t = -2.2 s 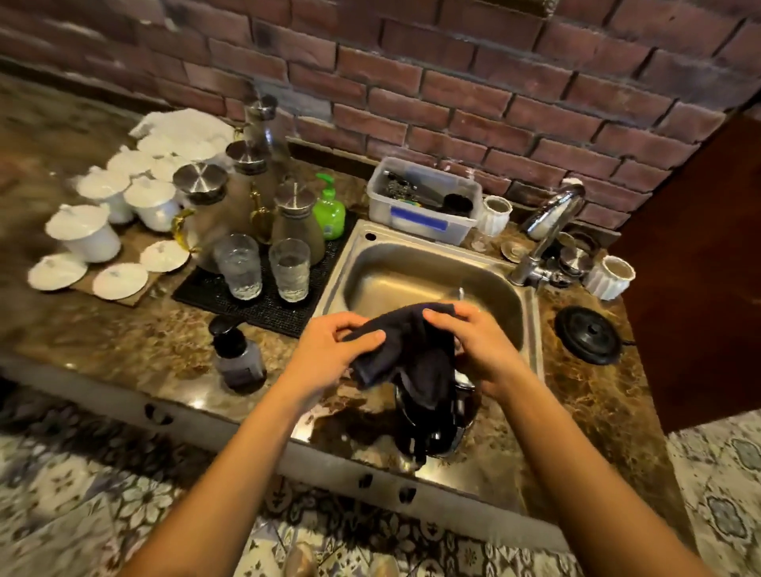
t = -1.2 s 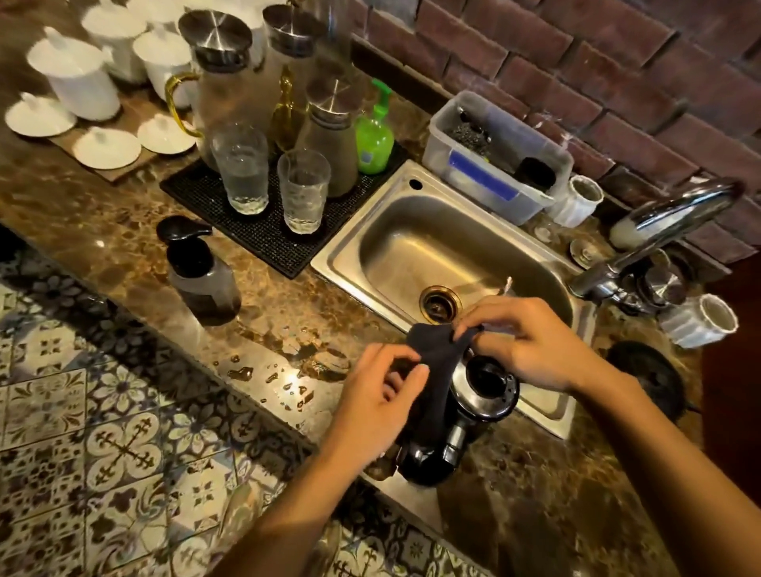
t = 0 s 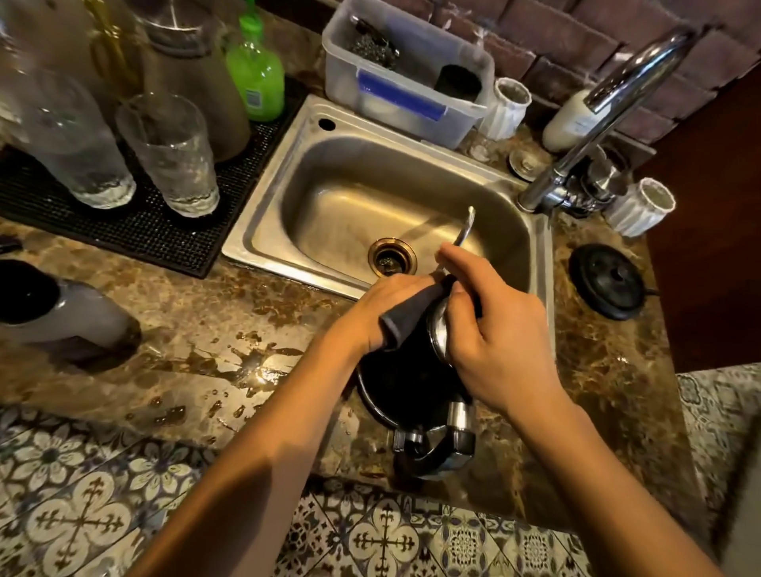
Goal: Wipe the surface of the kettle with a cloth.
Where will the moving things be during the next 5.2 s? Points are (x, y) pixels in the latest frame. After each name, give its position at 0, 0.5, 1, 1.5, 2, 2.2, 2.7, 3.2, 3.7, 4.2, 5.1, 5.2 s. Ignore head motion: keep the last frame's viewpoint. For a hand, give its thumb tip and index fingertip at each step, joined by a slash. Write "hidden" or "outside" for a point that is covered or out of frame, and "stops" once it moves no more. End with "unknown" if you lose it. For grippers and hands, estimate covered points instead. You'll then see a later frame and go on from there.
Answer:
dark grey cloth: hidden (392, 378) (412, 330) (399, 372) (407, 330) (393, 367) (407, 324) (387, 368) (399, 307) (352, 307) outside outside
black gooseneck kettle: (422, 375) (424, 372) (424, 374) (436, 384) (430, 387) (437, 384) (425, 390) (433, 372) (423, 371) (431, 360) stops
right hand: (456, 287)/(445, 240) (456, 290)/(439, 253) (457, 292)/(444, 242) (458, 291)/(440, 249) (460, 294)/(450, 234) (462, 297)/(447, 242) (460, 300)/(450, 237) (458, 304)/(440, 243) (463, 306)/(439, 247) (464, 267)/(467, 229) outside outside

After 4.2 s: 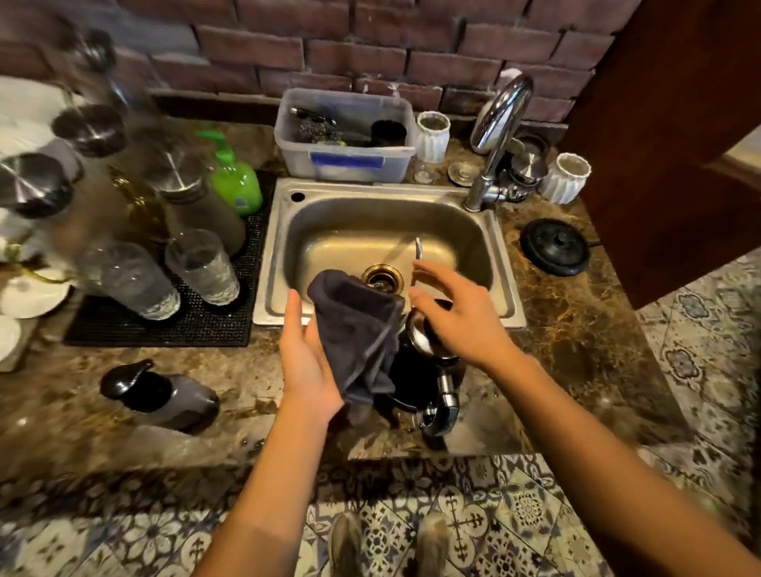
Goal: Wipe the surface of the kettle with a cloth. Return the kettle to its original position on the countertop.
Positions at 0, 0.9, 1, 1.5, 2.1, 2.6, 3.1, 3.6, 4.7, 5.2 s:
dark grey cloth: (356, 333) (672, 291) (692, 286) (696, 326) (627, 326) (599, 369) (601, 374) (595, 371) stops
left hand: (297, 294)/(345, 287) (756, 315)/(707, 275) (724, 310)/(707, 262) (689, 322)/(691, 314) (612, 321)/(612, 315) (580, 406)/(579, 399) (589, 431)/(581, 405) (565, 406)/(559, 378) (372, 375)/(375, 373) (378, 371)/(389, 375)
right hand: (414, 289)/(411, 262) (741, 261)/(730, 245) outside/(756, 232) outside (692, 314)/(685, 307) (658, 405)/(642, 397) (648, 416)/(634, 405) (557, 391)/(543, 383) (448, 367)/(429, 410) (458, 373)/(439, 414)

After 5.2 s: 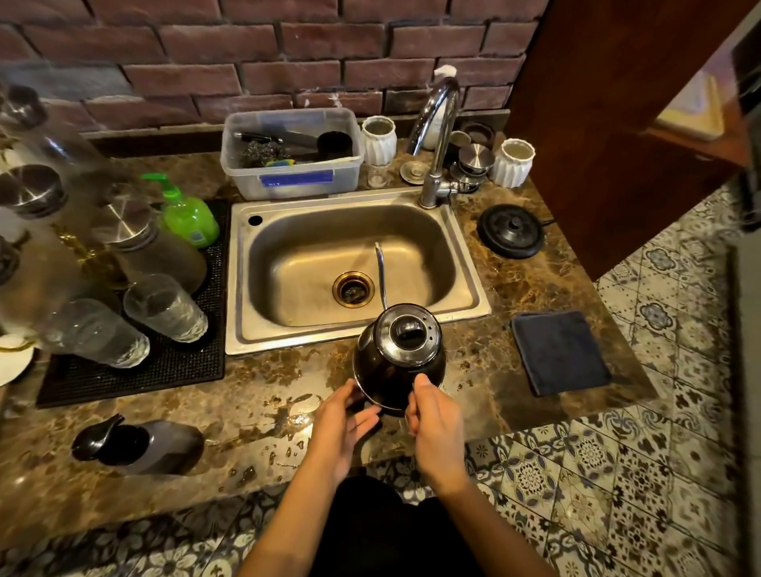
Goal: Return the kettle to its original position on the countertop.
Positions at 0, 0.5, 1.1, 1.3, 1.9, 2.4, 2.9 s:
black gooseneck kettle: (400, 357) (449, 324) (544, 258) (564, 231) (548, 202) (541, 189) (539, 199)
left hand: (353, 384)/(365, 385) (396, 350)/(405, 350) (492, 286)/(497, 292) (512, 259)/(519, 262) (511, 229)/(508, 234) (503, 218)/(500, 224) (504, 227)/(498, 233)
right hand: (420, 378)/(410, 418) (480, 347)/(465, 389) (591, 269)/(578, 309) (613, 233)/(595, 274) (587, 198)/(575, 232) (576, 179)/(563, 214) (569, 196)/(558, 227)

